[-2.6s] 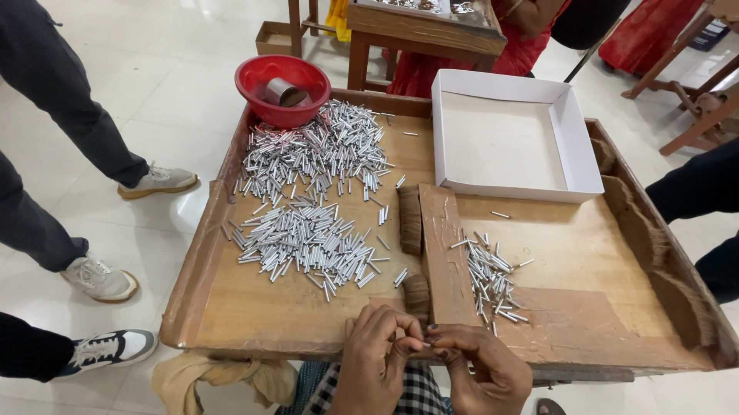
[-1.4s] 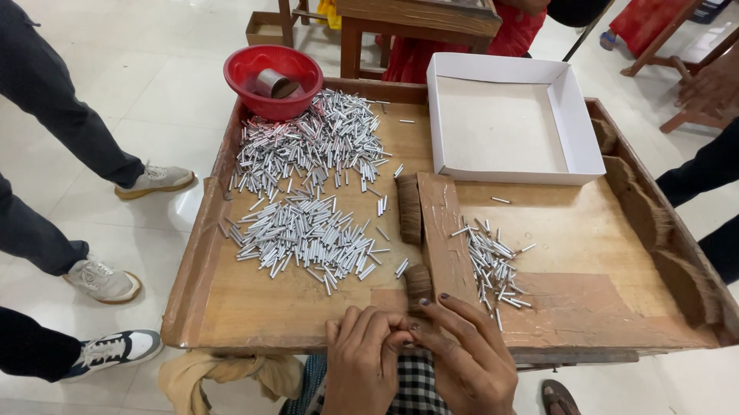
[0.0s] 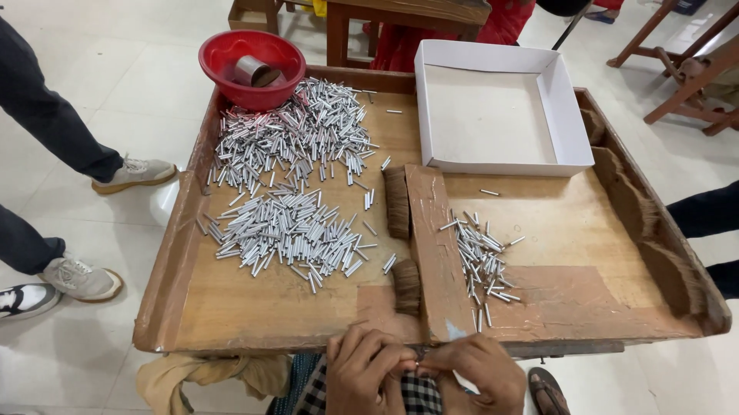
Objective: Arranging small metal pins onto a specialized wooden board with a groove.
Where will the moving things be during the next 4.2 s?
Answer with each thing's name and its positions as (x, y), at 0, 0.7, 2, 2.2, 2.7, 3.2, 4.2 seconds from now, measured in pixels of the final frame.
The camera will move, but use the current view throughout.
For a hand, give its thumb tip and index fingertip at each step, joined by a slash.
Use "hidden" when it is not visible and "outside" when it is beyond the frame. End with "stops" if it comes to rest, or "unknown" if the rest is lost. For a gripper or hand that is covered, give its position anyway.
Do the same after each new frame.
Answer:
small silver metal tube: (416, 365) hidden (442, 243) stops
left hand: (406, 359)/(404, 356) (401, 292)/(399, 269) (400, 313)/(398, 308) (353, 269)/(346, 265) (375, 281)/(374, 276) (403, 314)/(404, 318) (396, 308)/(391, 313)
right hand: (438, 368)/(434, 361) (414, 287)/(415, 271) (441, 321)/(429, 310) (443, 314)/(432, 306) (436, 310)/(434, 304) (439, 319)/(438, 311) (433, 325)/(422, 300)

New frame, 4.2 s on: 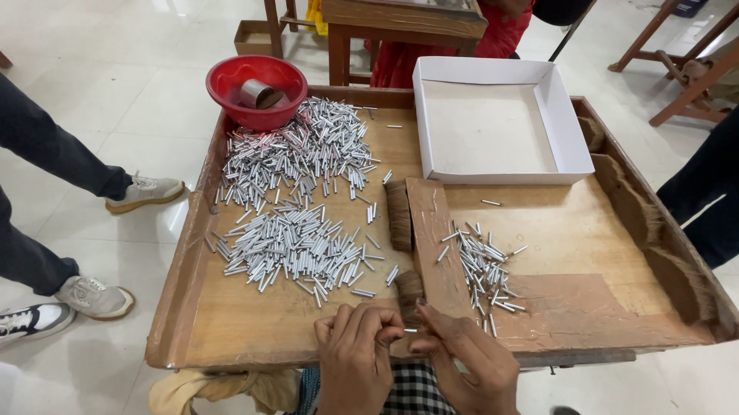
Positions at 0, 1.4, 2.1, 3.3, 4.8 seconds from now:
small silver metal tube: hidden hidden hidden (399, 309) (411, 335)
left hand: (397, 322)/(392, 327) (399, 327)/(400, 296) (413, 318)/(412, 315) (388, 309)/(383, 305) (395, 325)/(391, 325)
right hand: (434, 338)/(421, 313) (414, 316)/(413, 302) (441, 332)/(440, 303) (438, 332)/(435, 322) (429, 340)/(429, 313)

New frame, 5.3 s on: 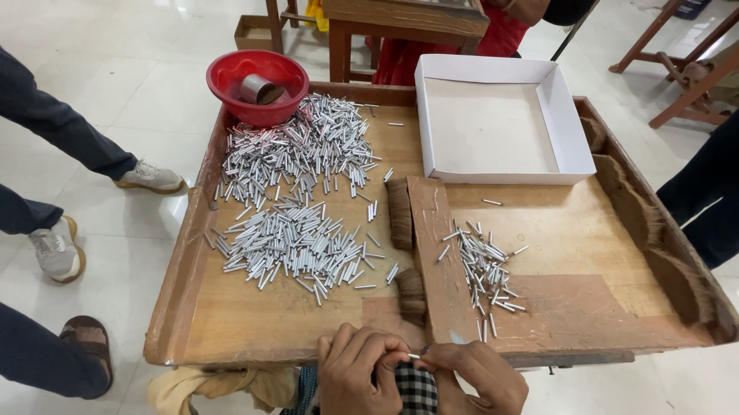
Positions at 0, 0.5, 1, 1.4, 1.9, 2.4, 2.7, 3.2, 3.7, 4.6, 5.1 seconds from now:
small silver metal tube: (413, 356) (433, 310) (451, 267) stops
small silver metal tube: hidden hidden hidden hidden hidden hidden (422, 337) (423, 338) (415, 334) (406, 336) (415, 356)
left hand: (400, 343)/(395, 354) (415, 362)/(385, 304) (407, 318)/(402, 311) (421, 329)/(417, 324) (421, 337)/(419, 345) (358, 292)/(357, 287) (409, 334)/(412, 333) (416, 329)/(407, 331) (404, 324)/(399, 328) (395, 330)/(395, 331) (406, 346)/(404, 351)
right hand: (434, 359)/(432, 353) (422, 323)/(420, 308) (417, 321)/(420, 310) (436, 335)/(443, 324) (453, 342)/(444, 329) (452, 331)/(443, 324) (441, 341)/(440, 332) (447, 338)/(443, 328) (432, 343)/(428, 326) (411, 344)/(425, 315) (434, 357)/(433, 349)

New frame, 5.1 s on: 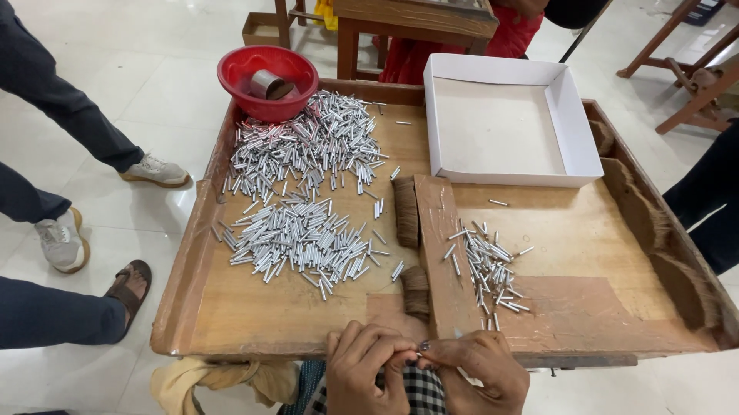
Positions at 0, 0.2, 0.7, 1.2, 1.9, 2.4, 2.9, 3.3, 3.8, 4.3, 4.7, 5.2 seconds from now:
small silver metal tube: (417, 354) (419, 356) hidden hidden (451, 268) stops
small silver metal tube: hidden hidden hidden hidden hidden hidden (420, 325) (423, 331) (414, 328) (403, 329) (399, 323) (405, 332)
left hand: (409, 343)/(406, 348) (410, 344)/(409, 352) (406, 336)/(385, 285) (405, 303)/(404, 284) (420, 316)/(423, 319) (387, 298)/(383, 287) (410, 321)/(408, 319) (408, 328)/(407, 325) (404, 321)/(400, 320) (395, 323)/(391, 320) (386, 325)/(388, 321) (397, 331)/(395, 326)
right hand: (435, 356)/(435, 347) (441, 365)/(434, 356) (422, 303)/(419, 289) (426, 305)/(429, 291) (454, 322)/(447, 313) (450, 326)/(440, 317) (439, 328)/(439, 321) (448, 332)/(444, 324) (432, 337)/(425, 320) (423, 329)/(417, 310) (418, 335)/(417, 322) (413, 340)/(426, 318)

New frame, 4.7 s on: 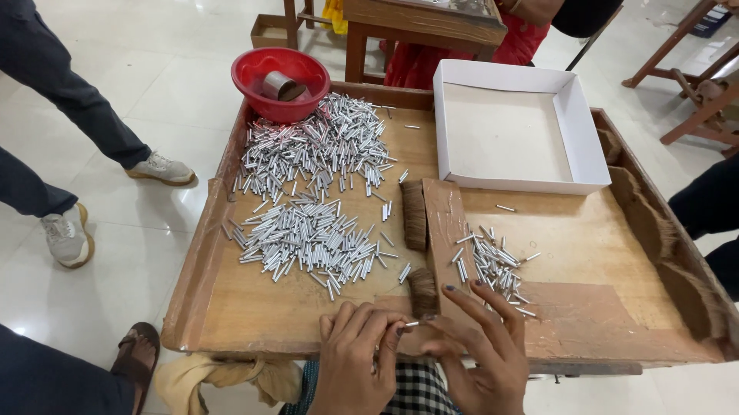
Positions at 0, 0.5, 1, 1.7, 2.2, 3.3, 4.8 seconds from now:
small silver metal tube: (411, 325) (417, 335) (429, 348) (430, 354) hidden hidden hidden
left hand: (398, 327)/(399, 323) (409, 333)/(407, 328) (416, 342)/(419, 342) (413, 350)/(418, 346) (412, 317)/(413, 285) (421, 320)/(433, 330) (422, 322)/(414, 327)
right hand: (429, 338)/(429, 325) (424, 343)/(438, 321) (448, 356)/(446, 342) (447, 349)/(448, 348) (432, 309)/(429, 295) (464, 329)/(456, 324) (449, 333)/(445, 323)

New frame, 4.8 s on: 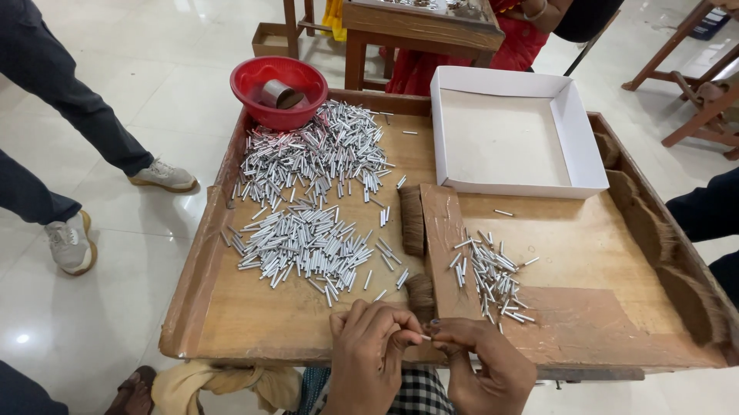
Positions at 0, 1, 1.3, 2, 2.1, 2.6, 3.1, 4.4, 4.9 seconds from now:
left hand: (418, 328)/(410, 333) (412, 328)/(403, 326) (411, 329)/(404, 329) (414, 351)/(396, 300) (405, 335)/(391, 291) (420, 317)/(415, 302) (431, 328)/(426, 329) (418, 334)/(418, 333) (419, 329)/(410, 329)
right hand: (446, 339)/(441, 329) (441, 347)/(430, 327) (446, 346)/(441, 331) (429, 319)/(430, 306) (424, 318)/(424, 306) (436, 325)/(439, 307) (446, 342)/(448, 317) (450, 343)/(450, 334) (454, 343)/(446, 332)

